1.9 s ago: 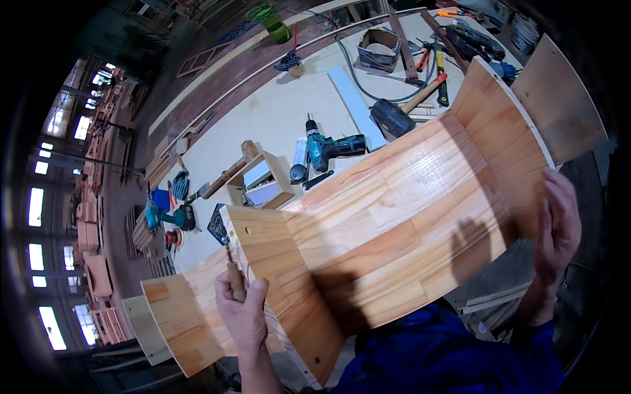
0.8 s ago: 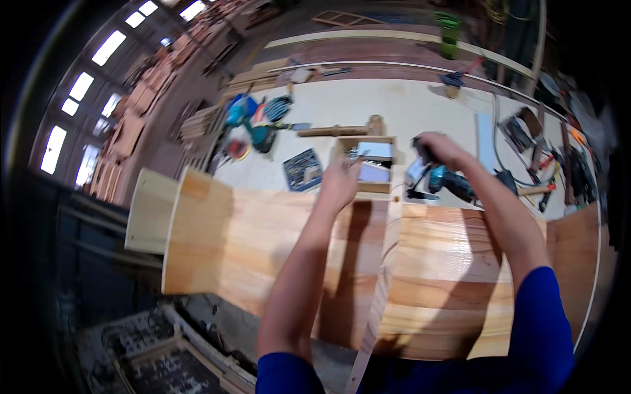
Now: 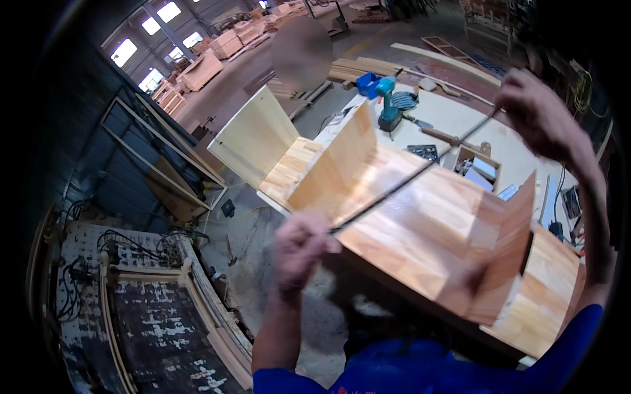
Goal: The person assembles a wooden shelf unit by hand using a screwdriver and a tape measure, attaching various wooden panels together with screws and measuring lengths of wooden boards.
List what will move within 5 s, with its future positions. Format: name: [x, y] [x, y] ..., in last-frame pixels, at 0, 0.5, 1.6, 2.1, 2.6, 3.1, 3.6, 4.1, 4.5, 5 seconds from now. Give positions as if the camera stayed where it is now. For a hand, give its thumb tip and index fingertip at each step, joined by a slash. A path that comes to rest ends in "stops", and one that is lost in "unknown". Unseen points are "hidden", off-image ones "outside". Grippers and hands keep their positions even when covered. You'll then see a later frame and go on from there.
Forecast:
black tape measure: [434, 163] [261, 113] [272, 91] [266, 84] [273, 83] [279, 94] [279, 98] [274, 102] stops
left hand: [330, 237]/[324, 235] [237, 246]/[238, 242] [226, 165]/[228, 166] [245, 152]/[246, 154] [283, 142]/[286, 145] [307, 147]/[310, 149] [307, 151]/[309, 153] [310, 153]/[312, 155] [305, 152]/[308, 154] [306, 149]/[307, 152]
right hand: [512, 112]/[509, 112] [251, 46]/[257, 43] [274, 71]/[276, 69] [268, 74]/[268, 72] [272, 70]/[270, 67] [266, 69]/[264, 66] [263, 76]/[261, 74] [253, 82]/[252, 79] stops

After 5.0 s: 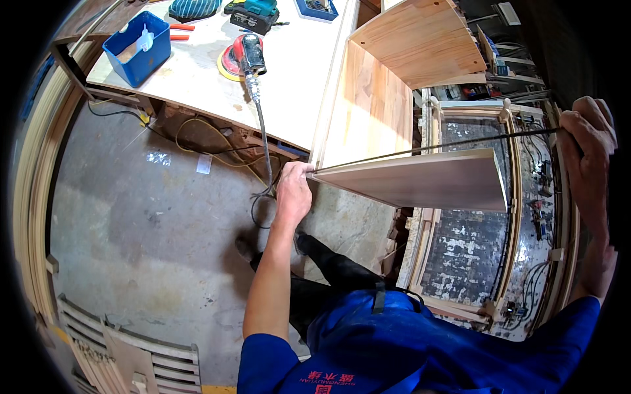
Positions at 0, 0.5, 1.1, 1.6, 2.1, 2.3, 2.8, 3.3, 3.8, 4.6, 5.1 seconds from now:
black tape measure: [463, 143] [464, 143] [489, 154] [467, 144] [458, 141] [462, 129] [290, 251] [193, 365] [193, 385] outside outside
left hand: [305, 173]/[312, 167] [307, 175]/[314, 170] [302, 178]/[309, 172] [300, 178]/[309, 170] [304, 177]/[312, 168] [297, 172]/[305, 164] [204, 282]/[203, 275] outside [288, 382]/[286, 379] outside outside
right hand: [557, 140]/[563, 136] [554, 145]/[560, 141] [565, 143]/[571, 140] [569, 147]/[570, 151] [572, 148]/[574, 159] [568, 137]/[568, 138] [494, 154]/[496, 153] [186, 292]/[189, 278] [136, 364]/[136, 353] outside outside

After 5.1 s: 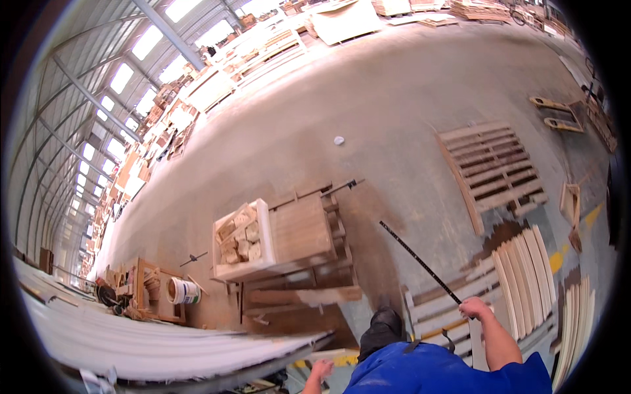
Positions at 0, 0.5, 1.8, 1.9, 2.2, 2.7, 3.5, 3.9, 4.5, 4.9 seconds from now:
black tape measure: [426, 267] [444, 193] [433, 73] [432, 69] [412, 32] [418, 39] [402, 15] [408, 20] [401, 21] [400, 26]
left hand: [332, 361]/[332, 362] [347, 211]/[347, 214] [375, 61]/[375, 64] [376, 59]/[376, 63] [378, 57]/[379, 59] [372, 36]/[373, 38] [375, 26]/[375, 26] [381, 16]/[382, 17] [391, 16]/[390, 17] [390, 16]/[390, 17]
right hand: [463, 310]/[463, 314] [474, 240]/[476, 241] [445, 78]/[446, 80] [444, 74]/[445, 77] [423, 36]/[424, 38] [425, 39]/[426, 40] [408, 15]/[408, 16] [411, 19]/[412, 20] [406, 21]/[407, 22] [405, 26]/[406, 28]

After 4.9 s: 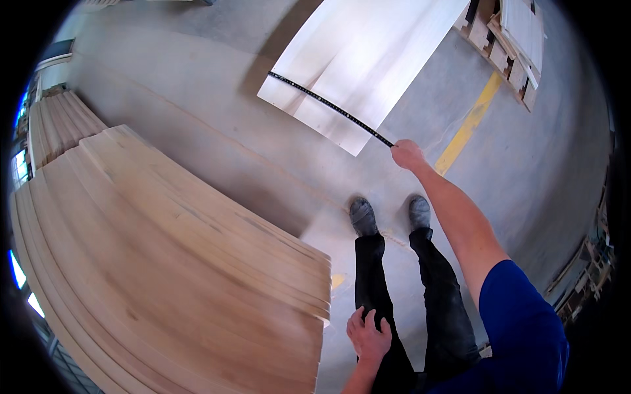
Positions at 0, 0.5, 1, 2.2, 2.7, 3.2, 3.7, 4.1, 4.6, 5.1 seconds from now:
black tape measure: [338, 109] [341, 110] [340, 109] hidden [337, 111] [328, 170] [527, 285] [470, 352] [476, 359] [462, 368]
left hand: [387, 319]/[378, 311] [388, 321]/[379, 310] [387, 320]/[379, 309] [386, 321]/[377, 310] [386, 322]/[377, 310] [391, 311]/[378, 300] [421, 310]/[406, 288] [475, 356]/[477, 338] [521, 355]/[525, 345] [532, 343]/[533, 336]

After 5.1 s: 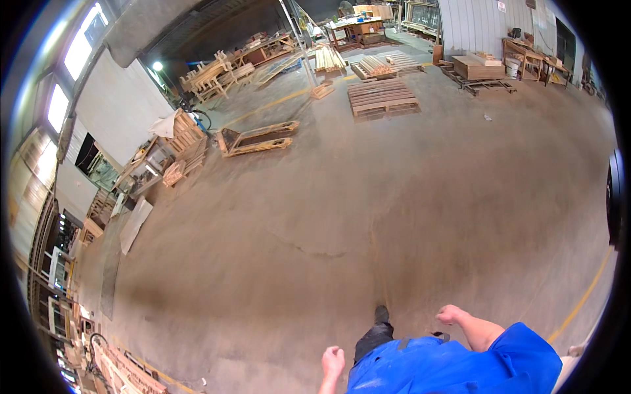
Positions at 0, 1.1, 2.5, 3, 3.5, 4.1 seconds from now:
black tape measure: [442, 316] [410, 149] [336, 84] [313, 70] [297, 69] [280, 62]
left hand: [346, 348]/[342, 346] [338, 223]/[338, 226] [287, 108]/[288, 110] [285, 102]/[285, 104] [270, 88]/[270, 89] [281, 63]/[282, 65]
right hand: [444, 320]/[446, 321] [407, 147]/[409, 150] [335, 84]/[336, 85] [310, 70]/[311, 72] [295, 69]/[296, 71] [279, 60]/[280, 62]

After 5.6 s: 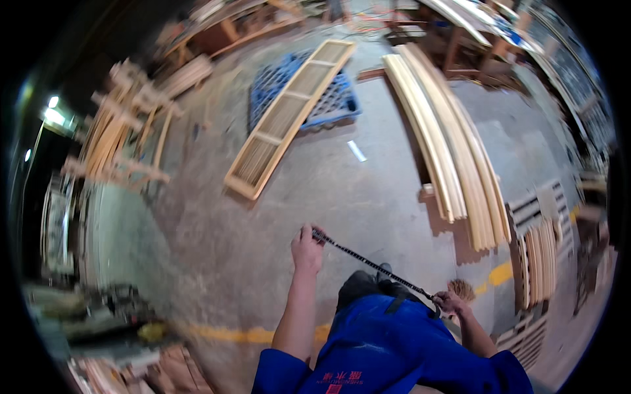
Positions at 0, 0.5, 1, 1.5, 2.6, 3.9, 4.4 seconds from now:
black tape measure: [380, 268] [328, 258] [269, 243] [261, 262] outside outside hidden
left hand: [307, 226]/[315, 228] [255, 263]/[261, 262] [222, 280]/[223, 279] [250, 323]/[249, 321] outside unknown
right hand: [437, 299]/[437, 302] [407, 246]/[410, 246] [309, 215]/[315, 215] [274, 216]/[277, 214] [337, 387]/[336, 380] outside outside

